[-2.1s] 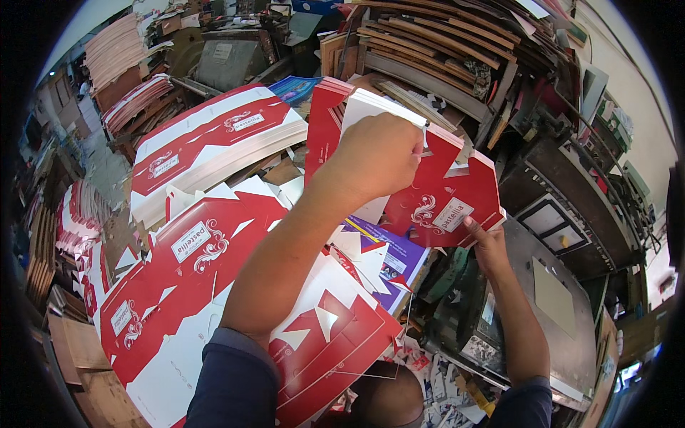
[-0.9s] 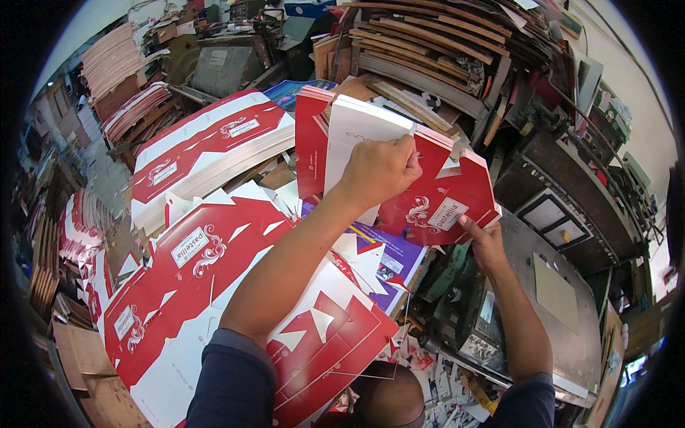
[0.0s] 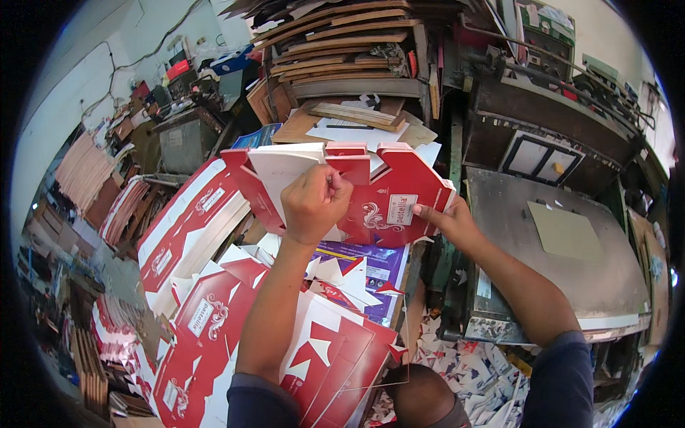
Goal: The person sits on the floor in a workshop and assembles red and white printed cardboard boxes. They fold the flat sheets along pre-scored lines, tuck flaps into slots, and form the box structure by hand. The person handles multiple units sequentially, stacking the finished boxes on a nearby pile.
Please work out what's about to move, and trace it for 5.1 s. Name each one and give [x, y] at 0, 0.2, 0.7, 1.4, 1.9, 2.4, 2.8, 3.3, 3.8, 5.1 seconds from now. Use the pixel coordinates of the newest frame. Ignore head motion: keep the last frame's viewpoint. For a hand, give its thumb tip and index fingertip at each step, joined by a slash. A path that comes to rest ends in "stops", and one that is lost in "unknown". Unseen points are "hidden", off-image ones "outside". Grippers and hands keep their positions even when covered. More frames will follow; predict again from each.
stack of small red and white box blanks: [342, 195] [347, 193] [347, 189] [347, 183] [344, 199] [351, 175] [348, 194] [343, 205] stops
left hand: [337, 174]/[333, 176] [337, 175]/[332, 175] [294, 202]/[286, 200] [277, 177]/[269, 159] [274, 216]/[276, 190] [281, 175]/[274, 163] [277, 213]/[276, 186] [273, 207]/[272, 183] [278, 236]/[284, 212] [277, 223]/[275, 205]
right hand: [416, 211]/[418, 196] [417, 209]/[419, 191] [417, 205]/[420, 187] [430, 197]/[433, 181] [418, 214]/[422, 189] [427, 201]/[428, 191] [419, 218]/[424, 203] [426, 215]/[429, 192] [422, 236]/[423, 206] [418, 231]/[418, 214]

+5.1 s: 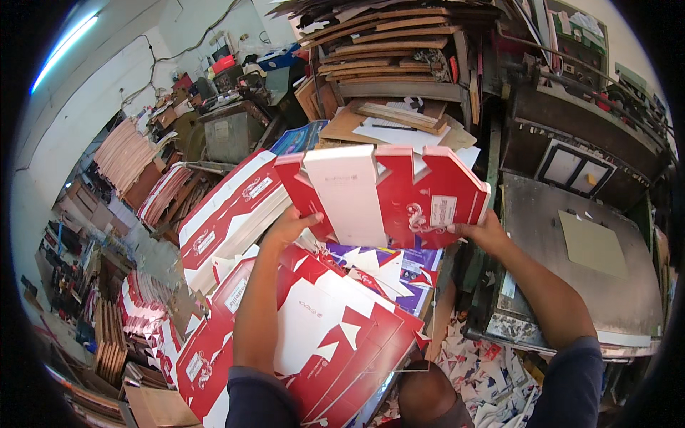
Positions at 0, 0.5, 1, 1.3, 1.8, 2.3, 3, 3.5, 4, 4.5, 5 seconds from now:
stack of small red and white box blanks: [383, 198] [393, 196] [405, 210] [397, 212] [388, 217] [333, 286] outside stops
stack of large red and white box sheets: [308, 310] [308, 310] [308, 310] [308, 310] [308, 310] [308, 310] [333, 311] [332, 309] [323, 296] [257, 312] [248, 325]
stack of large red and white box sheets: [223, 391] [223, 391] [223, 391] [223, 391] [223, 391] [223, 391] [248, 405] [251, 404] [246, 408] outside outside
left hand: [321, 213]/[319, 197] [337, 182]/[316, 171] [338, 242]/[321, 207] [333, 241]/[325, 208] [322, 200]/[304, 164] [183, 353]/[154, 345] [227, 401]/[201, 393] [239, 408]/[210, 404] [240, 407]/[211, 404] outside outside
right hand: [452, 230]/[453, 214] [445, 225]/[448, 224] [443, 230]/[448, 230] [446, 229]/[449, 229] [456, 223]/[458, 226] [438, 220]/[435, 205] [343, 303]/[364, 260] [345, 297]/[371, 261] [315, 272]/[330, 256] [359, 363]/[360, 285] [317, 365]/[329, 327]

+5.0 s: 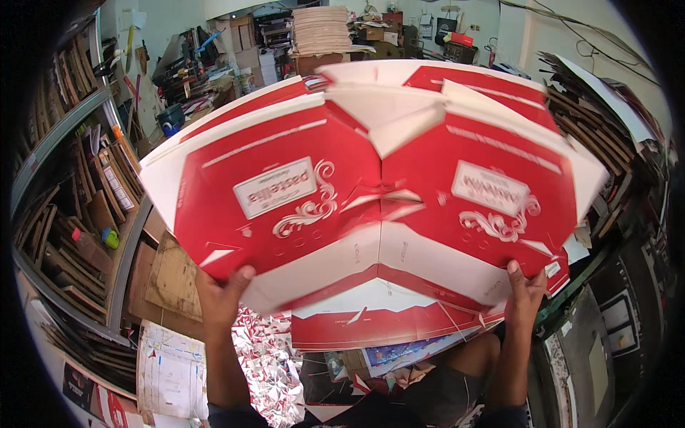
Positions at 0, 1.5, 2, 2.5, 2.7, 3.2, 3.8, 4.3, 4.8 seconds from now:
stack of large red and white box sheets: [476, 214] [478, 172] [462, 183] [464, 184] [429, 177] [443, 180] [492, 210] [536, 172] [390, 180]
stack of large red and white box sheets: [280, 219] [256, 184] [295, 179] [308, 173] [340, 180] [339, 194] [272, 217] [353, 266] [324, 303]
left hand: [250, 267]/[231, 244] [180, 180]/[202, 188] [200, 158]/[212, 164] [227, 134]/[237, 151] [296, 133]/[287, 146] [281, 129]/[272, 127] [198, 175]/[212, 185] [310, 212]/[294, 224] [335, 235]/[316, 205]
right hand: [513, 263]/[522, 251] [567, 183]/[553, 181] [535, 169]/[513, 177] [527, 174]/[523, 175] [499, 150]/[495, 160] [512, 149]/[512, 148] [560, 194]/[548, 201] [599, 178]/[585, 166] [475, 189]/[459, 186]

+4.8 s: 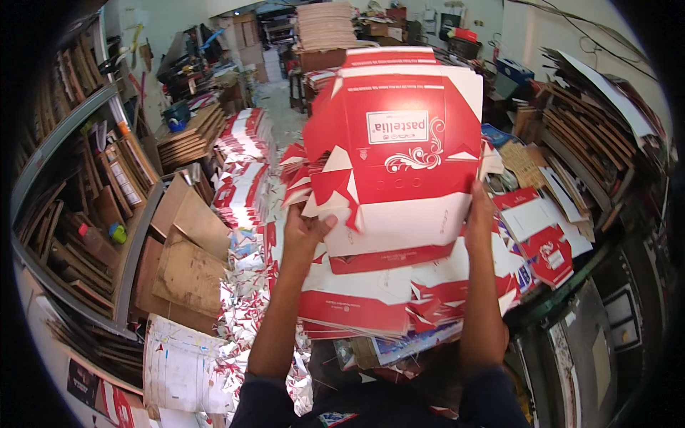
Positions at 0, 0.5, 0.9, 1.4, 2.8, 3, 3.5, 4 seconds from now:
stack of large red and white box sheets: [398, 171] [422, 149] [417, 154] [420, 163] stops
left hand: [348, 222]/[328, 195] [361, 216]/[352, 204] [291, 181]/[243, 160] [353, 108]/[353, 94] [196, 86]/[181, 89] [327, 98]/[318, 85] [349, 97]/[340, 95] [231, 99]/[207, 91]
right hand: [481, 179]/[466, 177] [472, 199]/[480, 185] [462, 190]/[491, 165] [458, 194]/[476, 169] [463, 196]/[480, 175] [462, 198]/[485, 174] [462, 197]/[481, 174] [463, 195]/[480, 174]

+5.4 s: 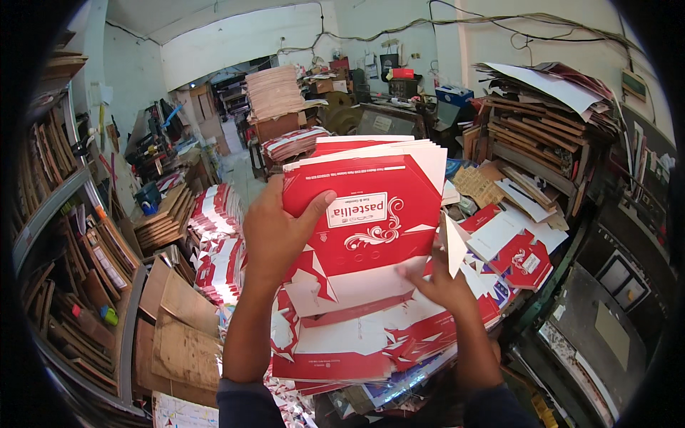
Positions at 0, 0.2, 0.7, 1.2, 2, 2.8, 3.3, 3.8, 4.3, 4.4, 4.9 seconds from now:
stack of large red and white box sheets: [364, 230] [359, 229] [354, 231] [358, 236] [343, 232] [360, 237] [354, 242] [361, 231] [348, 231] [346, 230] [312, 231]
left hand: [325, 197]/[295, 184] [320, 193]/[289, 190] [318, 192]/[285, 193] [318, 200]/[285, 192] [307, 188]/[286, 180] [308, 185]/[285, 181] [300, 188]/[280, 180] [307, 200]/[299, 174] [311, 179]/[294, 176] [299, 182]/[285, 179] [187, 231]/[189, 216]
right hand: [406, 275]/[423, 250] [438, 335]/[431, 314] [412, 148]/[414, 156] [444, 114]/[444, 152] [506, 217]/[493, 207] [430, 229]/[431, 229] [473, 218]/[465, 222] [450, 197]/[440, 200] [452, 256]/[443, 230] [335, 336]/[327, 281] [393, 272]/[402, 248]

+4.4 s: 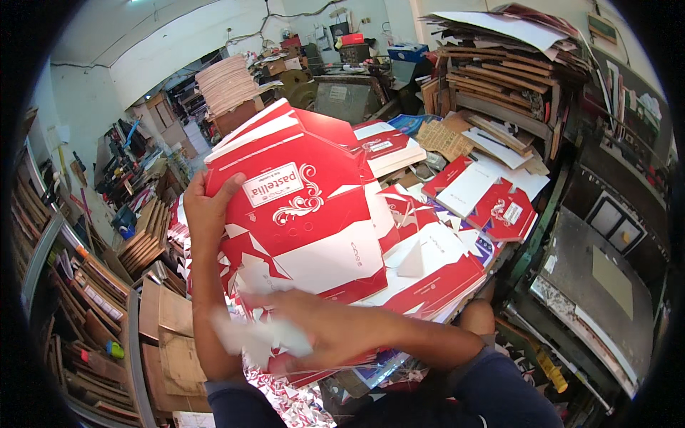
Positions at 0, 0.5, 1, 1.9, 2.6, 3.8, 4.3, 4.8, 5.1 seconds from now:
stack of large red and white box sheets: [298, 214] [262, 222] [282, 261] [303, 258] [305, 251] [291, 260] [296, 265] [307, 264] [306, 262]
left hand: [238, 175]/[226, 175] [147, 251]/[149, 235] [222, 293]/[210, 279] [235, 295]/[227, 274] [220, 273]/[202, 242] [249, 249]/[231, 240] [256, 260]/[238, 252] stops
right hand: [294, 331]/[276, 275] [355, 249]/[365, 221] [362, 227]/[366, 207] [383, 214]/[386, 195] [392, 223]/[392, 204] [264, 241]/[260, 227] [259, 246]/[268, 243] [255, 225]/[275, 225] [242, 186]/[252, 194]

